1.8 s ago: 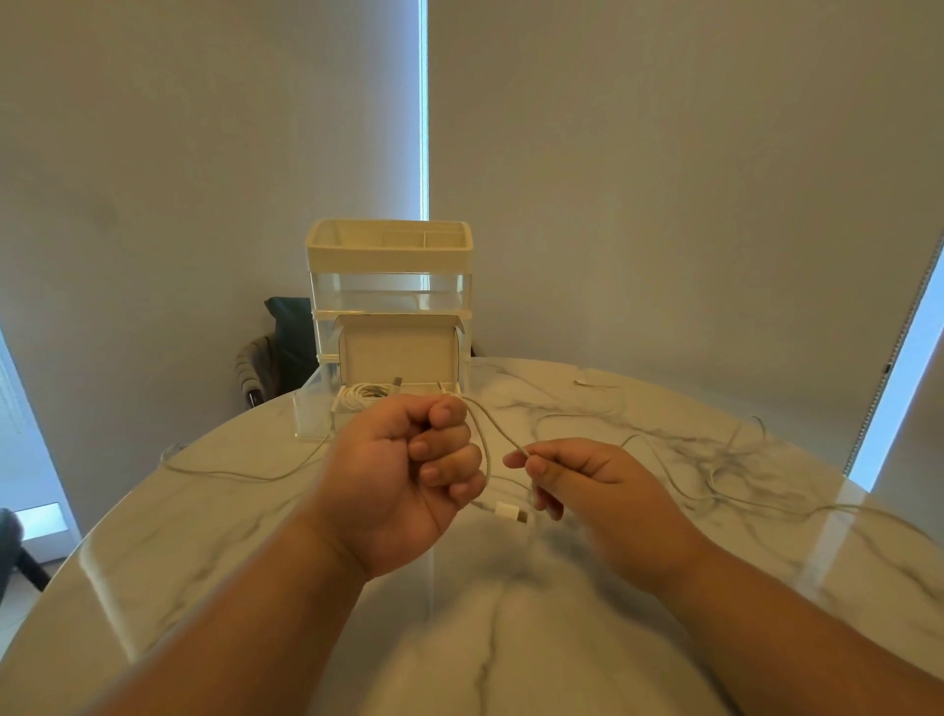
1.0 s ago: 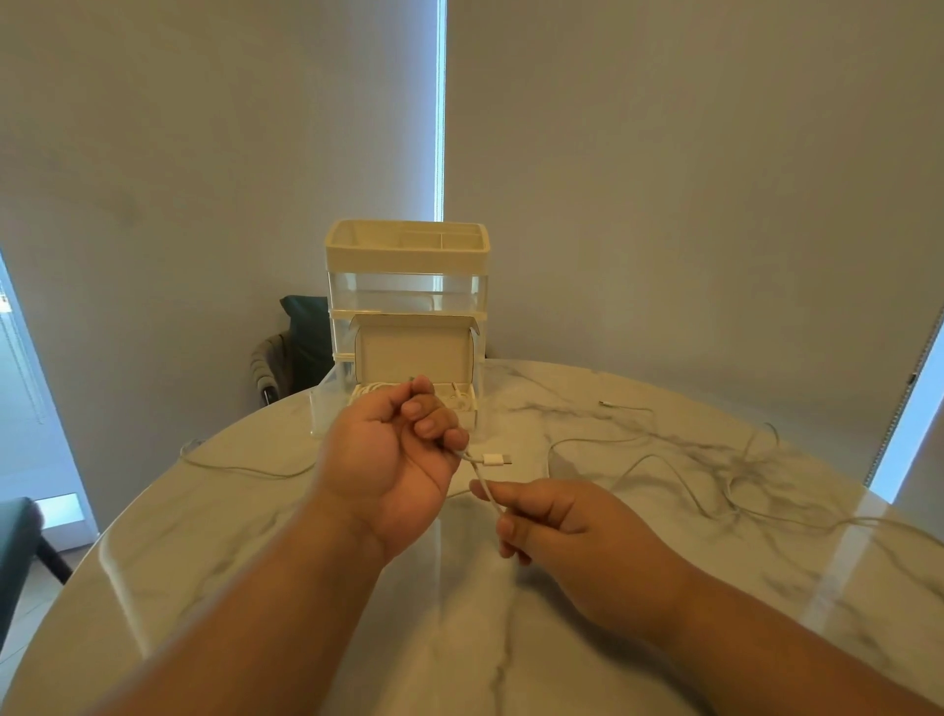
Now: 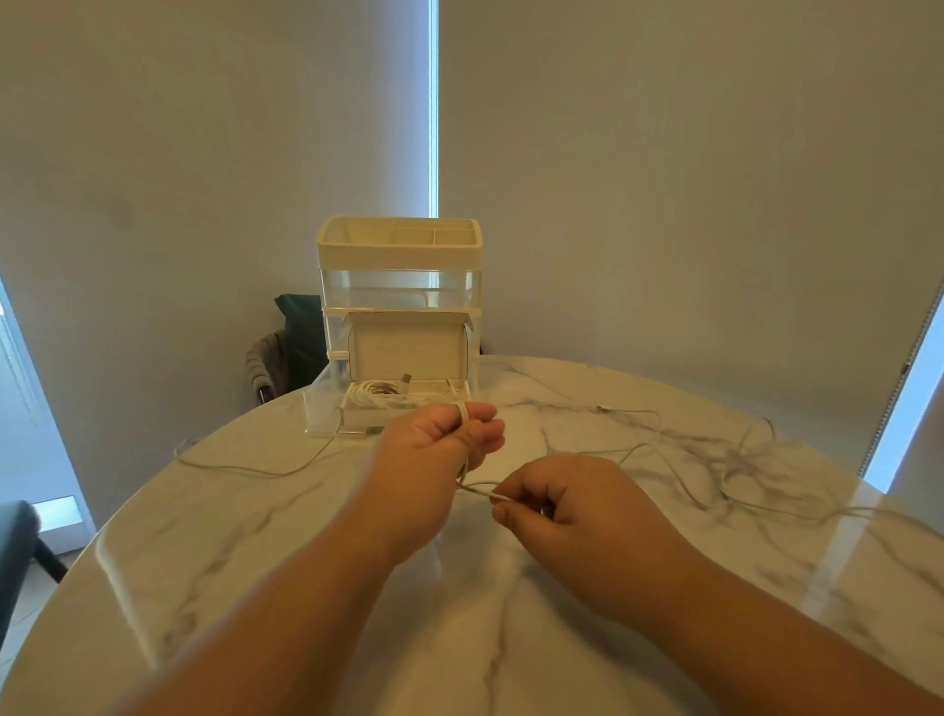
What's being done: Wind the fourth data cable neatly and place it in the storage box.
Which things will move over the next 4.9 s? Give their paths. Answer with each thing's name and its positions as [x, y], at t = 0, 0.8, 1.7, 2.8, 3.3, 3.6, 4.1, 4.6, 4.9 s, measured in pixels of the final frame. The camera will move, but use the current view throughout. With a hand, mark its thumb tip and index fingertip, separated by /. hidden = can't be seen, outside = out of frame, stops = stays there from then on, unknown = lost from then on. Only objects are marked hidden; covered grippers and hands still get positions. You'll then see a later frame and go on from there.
white USB data cable: [463, 474] [494, 517] [502, 538] [518, 523] [529, 498] [527, 491] [531, 473] [513, 471] [510, 469]
left hand: [483, 423]/[497, 407] [518, 486]/[527, 501] [527, 513]/[555, 527] [535, 512]/[561, 530] [534, 495]/[564, 528] [538, 487]/[564, 522] [514, 439]/[515, 458] [490, 418]/[468, 460] [480, 417]/[459, 456]
right hand: [492, 497]/[489, 506] [516, 485]/[500, 491] [527, 474]/[524, 497] [540, 482]/[529, 480] [542, 479]/[532, 488] [559, 460]/[542, 459] [546, 450]/[551, 455] [518, 462]/[519, 477] [512, 488]/[507, 493]

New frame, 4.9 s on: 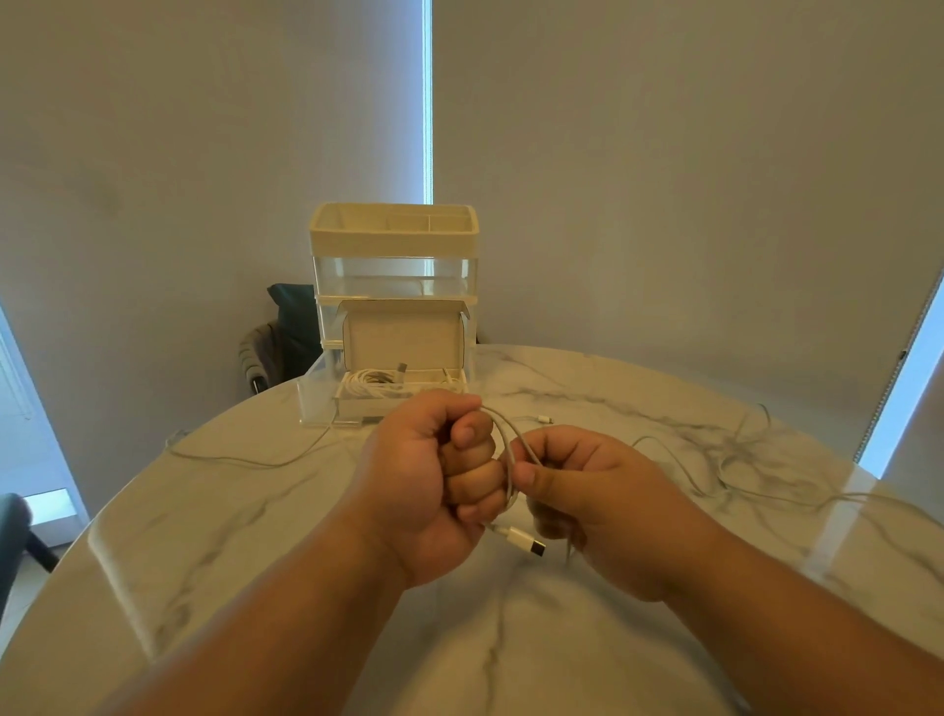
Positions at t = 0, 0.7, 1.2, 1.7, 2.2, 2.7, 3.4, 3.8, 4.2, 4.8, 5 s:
white USB data cable: [509, 458] [511, 453] [493, 435] [496, 435] [457, 436] [450, 440] [461, 431] [474, 434] [459, 440] [493, 505] [499, 505]
left hand: [478, 404]/[457, 444] [480, 394]/[468, 425] [461, 383]/[457, 416] [460, 385]/[453, 414] [435, 375]/[463, 367] [425, 387]/[453, 379] [446, 395]/[467, 378] [460, 398]/[484, 384] [452, 400]/[465, 383] [521, 462]/[528, 487] [528, 474]/[540, 505]
right hand: [511, 476]/[506, 482] [503, 482]/[492, 491] [496, 493]/[513, 505] [531, 447]/[528, 437] [495, 488]/[466, 493] [502, 485]/[483, 504] [484, 455]/[519, 446] [496, 453]/[531, 509] [475, 498]/[474, 535] [509, 475]/[497, 493] [515, 475]/[510, 498]

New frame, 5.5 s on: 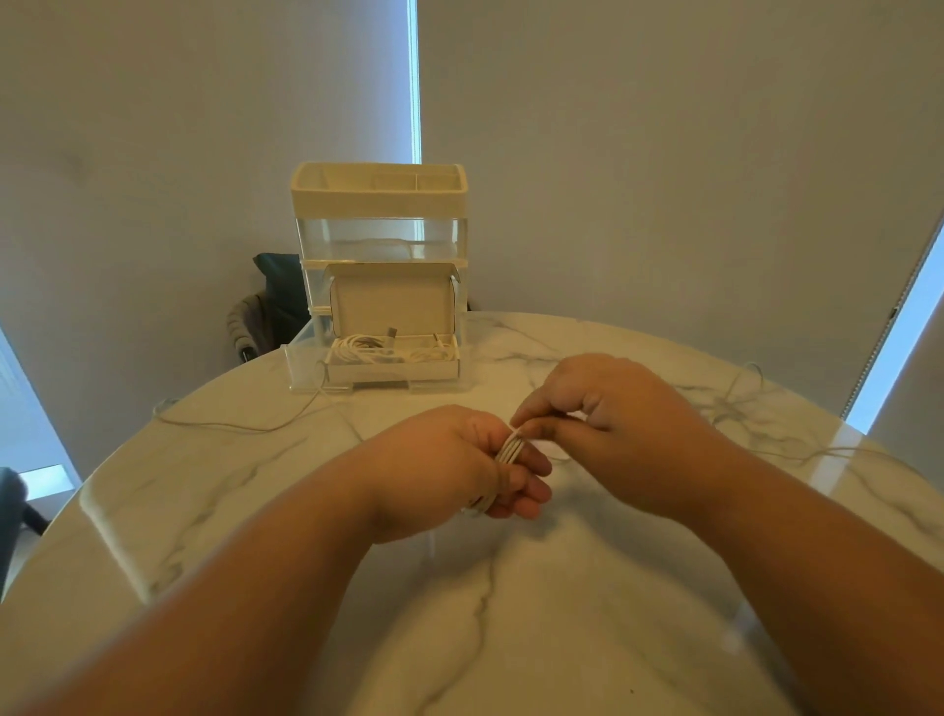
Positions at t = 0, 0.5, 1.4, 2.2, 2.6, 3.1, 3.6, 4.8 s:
white USB data cable: [503, 462] [502, 451] [509, 415] [503, 405] [464, 382] [447, 397] [437, 397] [486, 464]
left hand: [516, 478]/[543, 477] [519, 419]/[542, 469] [488, 359]/[488, 402] [466, 348]/[469, 372] [429, 341]/[411, 349] [429, 338]/[434, 323] [421, 348]/[446, 341] [508, 408]/[534, 437]
right hand: [525, 424]/[512, 430] [540, 403]/[541, 396] [509, 402]/[503, 397] [511, 415]/[482, 408] [515, 427]/[512, 412] [462, 450]/[433, 453] [468, 453]/[468, 461] [503, 428]/[490, 440]

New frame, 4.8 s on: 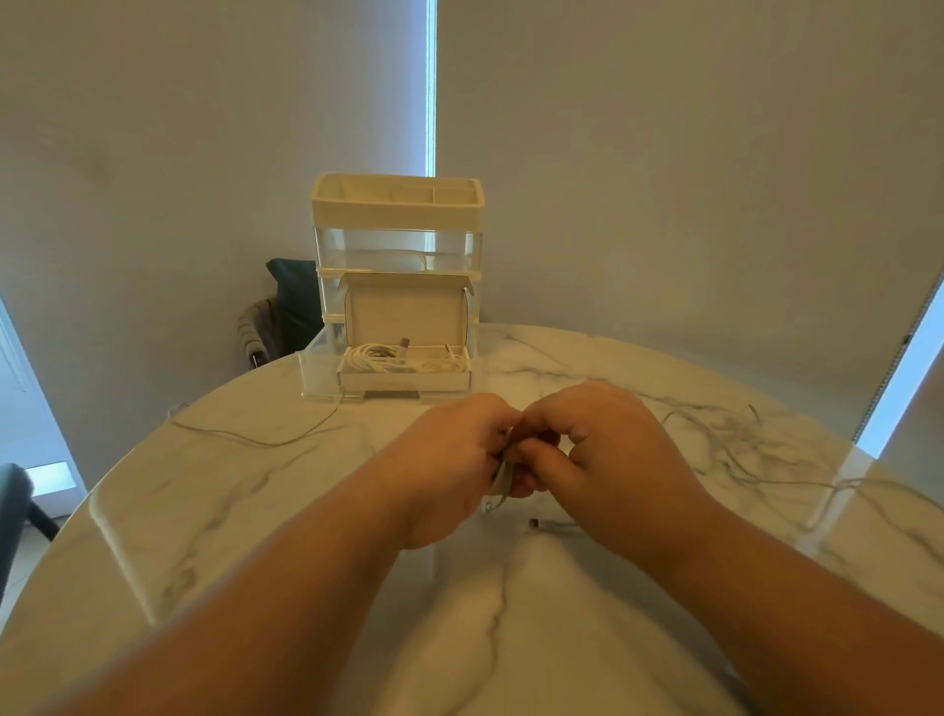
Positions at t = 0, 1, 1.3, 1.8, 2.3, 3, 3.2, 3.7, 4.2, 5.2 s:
white USB data cable: [501, 478] [520, 479] [505, 461] [534, 446] [477, 392] [440, 399] [451, 408] [479, 426] [513, 484] [529, 495]
left hand: [525, 423]/[549, 453] [549, 442]/[570, 494] [525, 408]/[549, 466] [519, 380]/[525, 430] [437, 334]/[439, 363] [426, 348]/[449, 334] [441, 355]/[472, 348] [485, 381]/[504, 378] [532, 407]/[549, 442] [554, 463]/[587, 478]
right hand: [520, 443]/[506, 454] [575, 392]/[561, 393] [553, 402]/[543, 408] [542, 405]/[527, 419] [506, 446]/[494, 464] [482, 479]/[453, 468] [487, 476]/[464, 474] [509, 448]/[509, 463] [516, 450]/[517, 464] [553, 418]/[540, 427]

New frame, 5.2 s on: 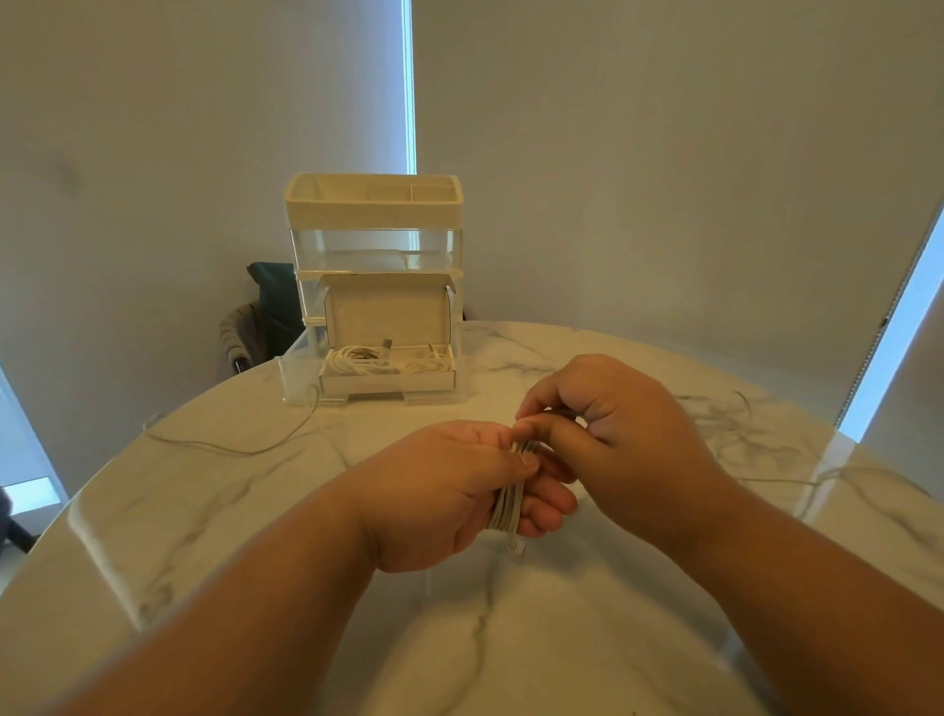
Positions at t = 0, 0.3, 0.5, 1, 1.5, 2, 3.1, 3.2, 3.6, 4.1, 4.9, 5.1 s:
white USB data cable: [510, 495] [500, 478] [479, 453] [491, 453] [492, 456] [472, 460] [476, 462] [477, 463] [477, 467] [484, 451] stops
left hand: [534, 462]/[567, 475] [530, 443]/[557, 462] [501, 414]/[536, 428] [485, 415]/[510, 425] [486, 418]/[508, 427] [468, 421]/[487, 436] [475, 435]/[493, 441] [476, 437]/[495, 445] [480, 439]/[497, 444] [483, 405]/[496, 419] [472, 376]/[482, 418] [476, 376]/[499, 421]
right hand: [532, 416]/[519, 426] [524, 410]/[521, 427] [538, 400]/[504, 395] [504, 438]/[478, 435] [503, 440]/[482, 453] [484, 442]/[471, 462] [501, 439]/[491, 449] [498, 441]/[486, 456] [487, 442]/[487, 462] [487, 436]/[471, 442] [480, 465]/[460, 434] [486, 467]/[462, 437]

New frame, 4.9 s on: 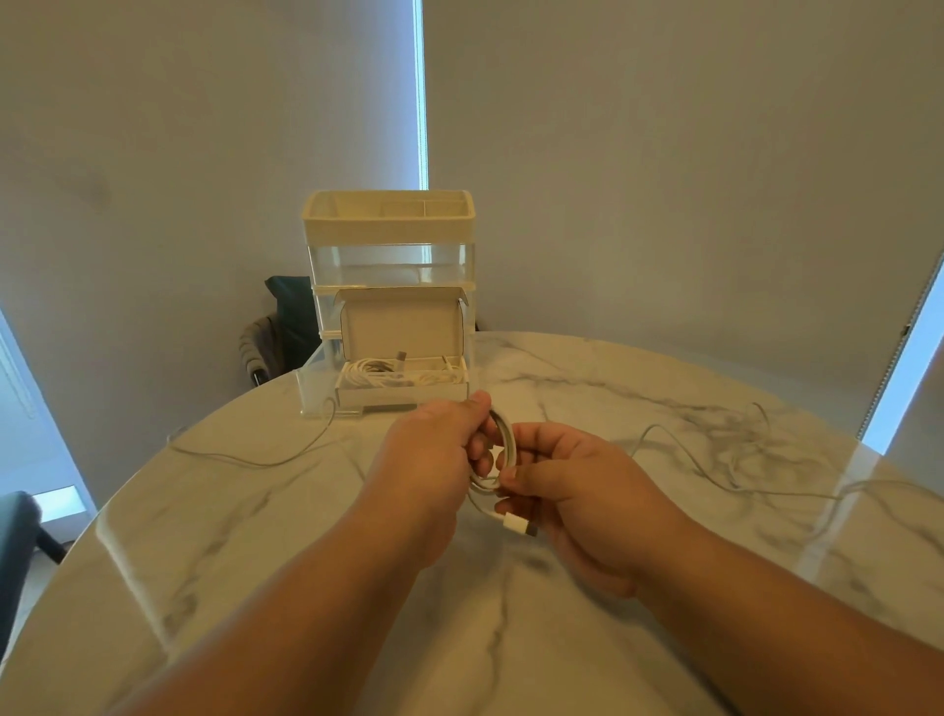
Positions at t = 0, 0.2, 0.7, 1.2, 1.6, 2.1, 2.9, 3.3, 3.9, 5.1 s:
white USB data cable: [494, 458] [501, 458] [498, 459] [477, 435] [500, 440] [505, 450] [514, 435] [514, 430] [516, 437] [513, 420]
left hand: [486, 389]/[496, 431] [490, 389]/[513, 435] [475, 410]/[495, 423] [446, 396]/[464, 400] [470, 395]/[491, 401] [477, 396]/[499, 415] [473, 401]/[496, 418] [472, 398]/[492, 415] [509, 426]/[526, 426] [484, 415]/[480, 400]
right hand: [494, 478]/[475, 447] [500, 480]/[476, 451] [505, 475]/[481, 447] [514, 442]/[508, 459] [519, 468]/[515, 462] [500, 468]/[492, 460] [539, 422]/[537, 421] [560, 414]/[562, 417] [542, 424]/[545, 405] [539, 445]/[539, 408]

